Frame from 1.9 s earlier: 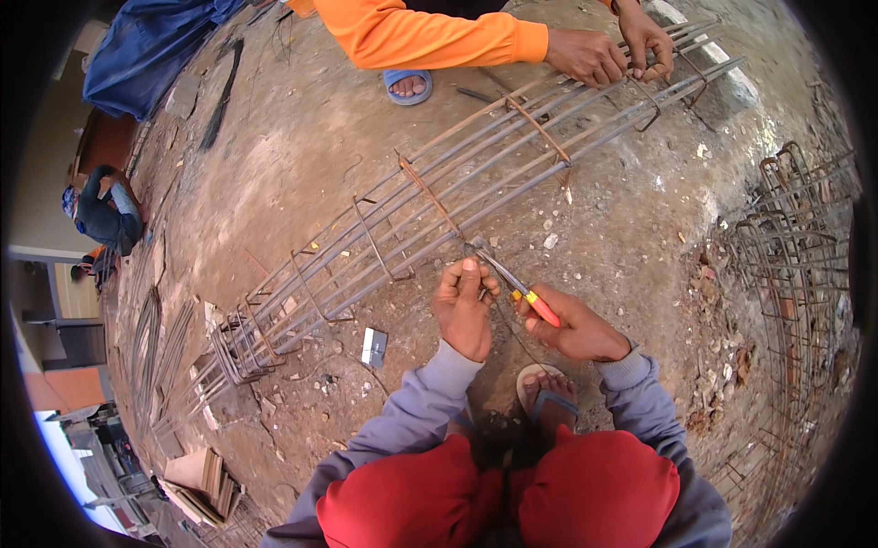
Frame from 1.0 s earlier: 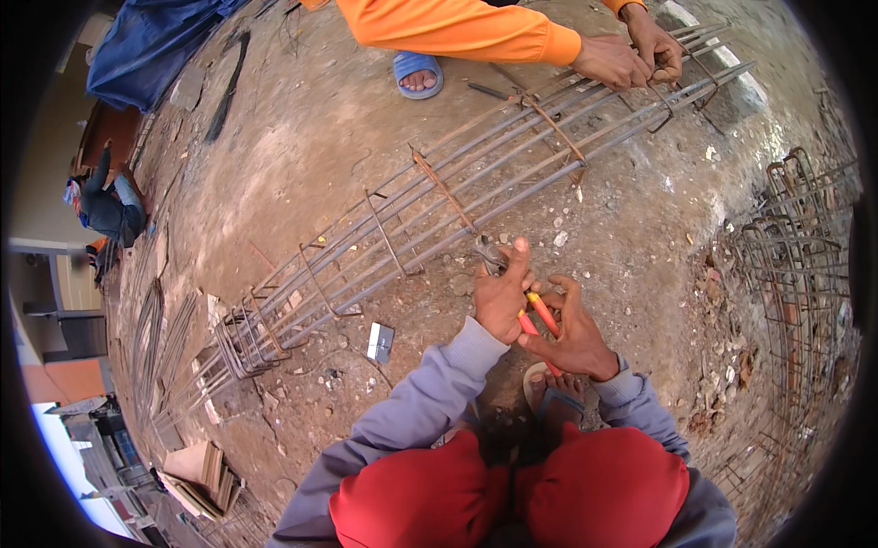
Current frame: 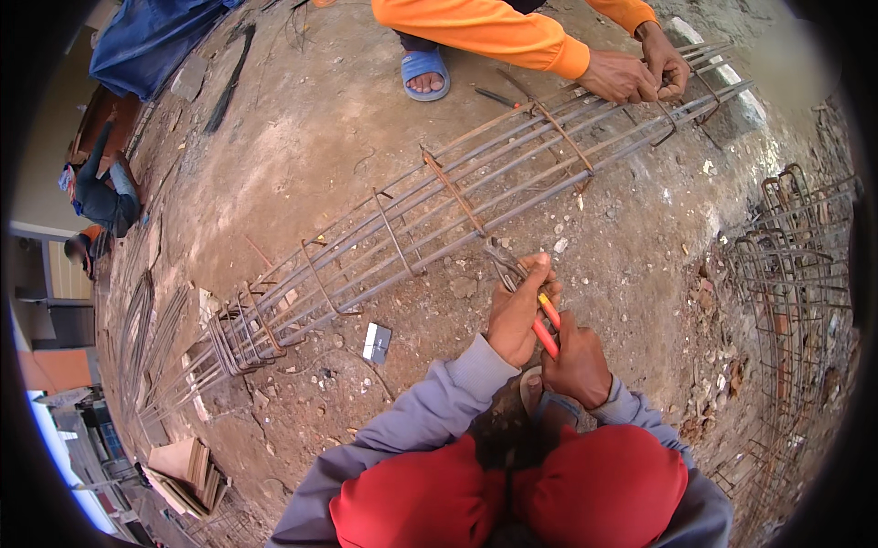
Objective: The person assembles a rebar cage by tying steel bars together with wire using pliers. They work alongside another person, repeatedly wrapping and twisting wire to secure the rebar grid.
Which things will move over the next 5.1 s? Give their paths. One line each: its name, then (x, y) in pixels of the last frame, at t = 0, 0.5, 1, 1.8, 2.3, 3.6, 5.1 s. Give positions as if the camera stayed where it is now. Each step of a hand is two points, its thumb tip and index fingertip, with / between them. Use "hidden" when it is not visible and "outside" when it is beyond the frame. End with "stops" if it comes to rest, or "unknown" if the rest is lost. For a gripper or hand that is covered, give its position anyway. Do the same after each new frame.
pliers with red and yellow handles: (531, 295) (532, 303) (522, 318) (544, 317) (533, 321) (530, 324) (382, 323)
left hand: (538, 253)/(545, 268) (543, 256)/(551, 264) (519, 274)/(530, 285) (565, 286)/(558, 288) (513, 296)/(509, 289) (324, 271)/(307, 261) (351, 262)/(359, 262)
right hand: (538, 358)/(549, 332) (542, 359)/(540, 338) (573, 349)/(525, 351) (546, 376)/(537, 341) (530, 370)/(526, 344) (473, 341)/(472, 334) (373, 343)/(370, 294)

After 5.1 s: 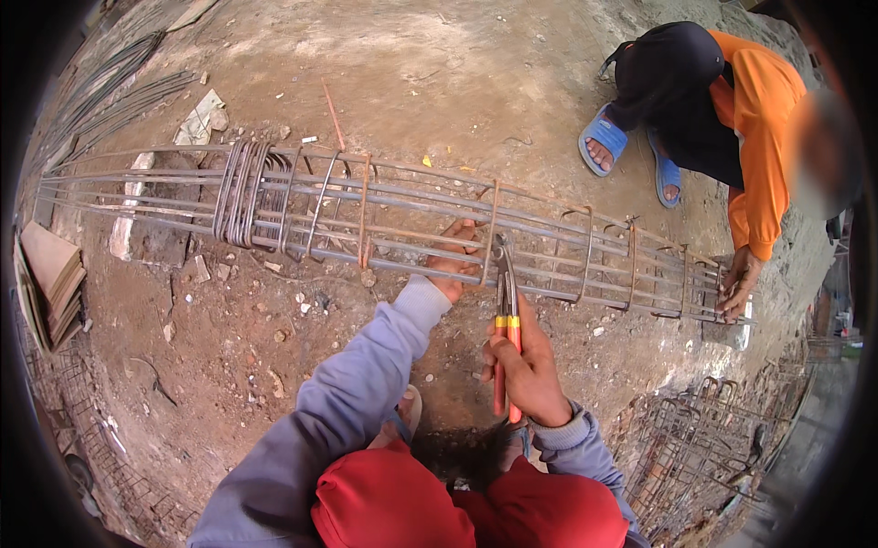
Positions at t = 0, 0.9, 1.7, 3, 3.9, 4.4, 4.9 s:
pliers with red and yellow handles: (506, 315) (464, 301) (593, 318) (556, 362) (598, 340) stops
rectangular steel stirrup: (490, 236) (426, 224) (415, 221) stops
rectangular steel stirrup: (586, 256) (586, 256) (586, 256) (534, 246) stops
left hand: (468, 221)/(471, 225) (423, 208)/(429, 210) (446, 251)/(458, 253) (503, 245)/(507, 226) (454, 252)/(458, 244) (435, 341)/(432, 323) (483, 339)/(482, 323)
right hand: (505, 334)/(521, 284) (439, 340)/(462, 272) (571, 339)/(597, 295) (559, 382)/(579, 343) (527, 399)/(547, 384) (488, 398)/(490, 390) (515, 401)/(513, 397)

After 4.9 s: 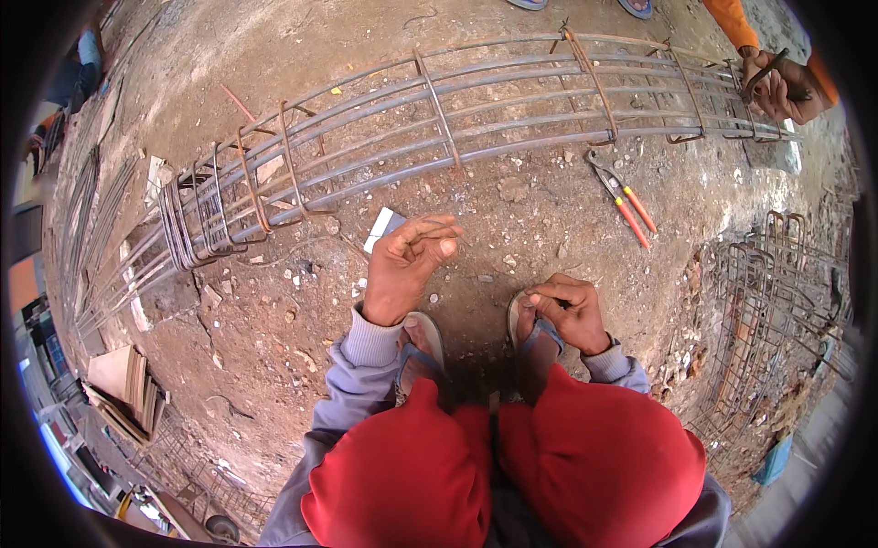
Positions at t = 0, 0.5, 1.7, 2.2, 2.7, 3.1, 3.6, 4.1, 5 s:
thin tie wire: (460, 236) (484, 220) (453, 164) (453, 191) (453, 187) (451, 173) (450, 158) (437, 156) (452, 162)
left hand: (447, 242)/(446, 223) (466, 204)/(458, 191) (453, 124)/(439, 124) (442, 217)/(435, 210) (426, 181)/(432, 180) (431, 172)/(418, 156) (429, 152)/(421, 140) (426, 172)/(407, 159) (446, 169)/(438, 165)
right hand: (532, 299)/(528, 294) (521, 251)/(510, 235) (451, 171)/(439, 155) (444, 168)/(440, 165) (457, 165)/(449, 166) (465, 154)/(456, 169) (465, 154)/(456, 168) (456, 161)/(448, 163) (451, 163)/(441, 176)

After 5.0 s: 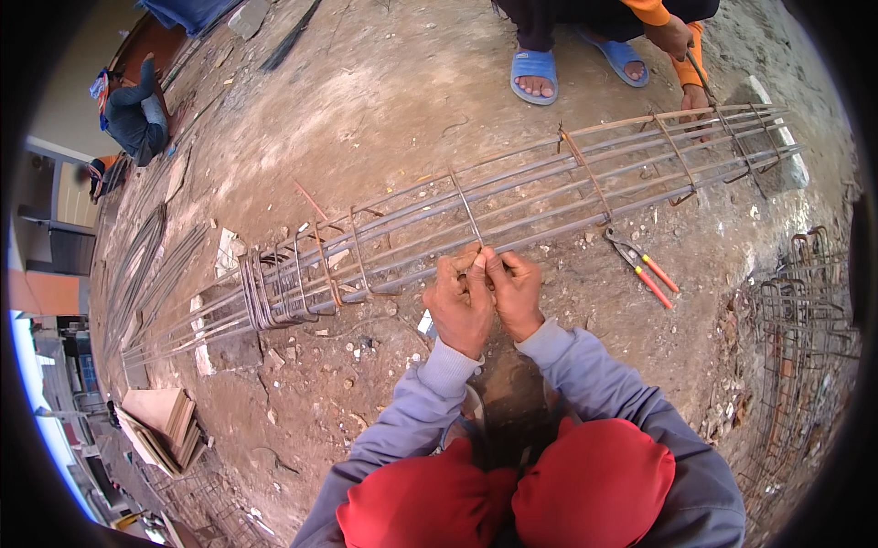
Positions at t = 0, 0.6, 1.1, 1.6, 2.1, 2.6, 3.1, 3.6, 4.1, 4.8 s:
pliers with red and yellow handles: (641, 263) (641, 263) (641, 263) (641, 263) (641, 263) (638, 260) (633, 267) (544, 318) (546, 312) (530, 323)
thin tie wire: (483, 252) (491, 266) (481, 270) (479, 272) (482, 298) (504, 312) (516, 305) (512, 308) (515, 290) hidden
left hand: (478, 259)/(472, 255) (487, 272)/(482, 264) (485, 272)/(481, 265) (480, 272)/(479, 265) (477, 269)/(488, 265) (493, 274)/(495, 266) (495, 272)/(493, 263) (496, 275)/(497, 273) (500, 274)/(505, 280) (543, 280)/(536, 284)
right hand: (483, 253)/(477, 264) (496, 273)/(492, 261) (489, 281)/(493, 280) (486, 314)/(491, 268) (497, 351)/(488, 312) (642, 291)/(648, 259) (635, 287)/(641, 270) (548, 351)/(542, 322) (554, 346)/(546, 327) (531, 358)/(534, 337)

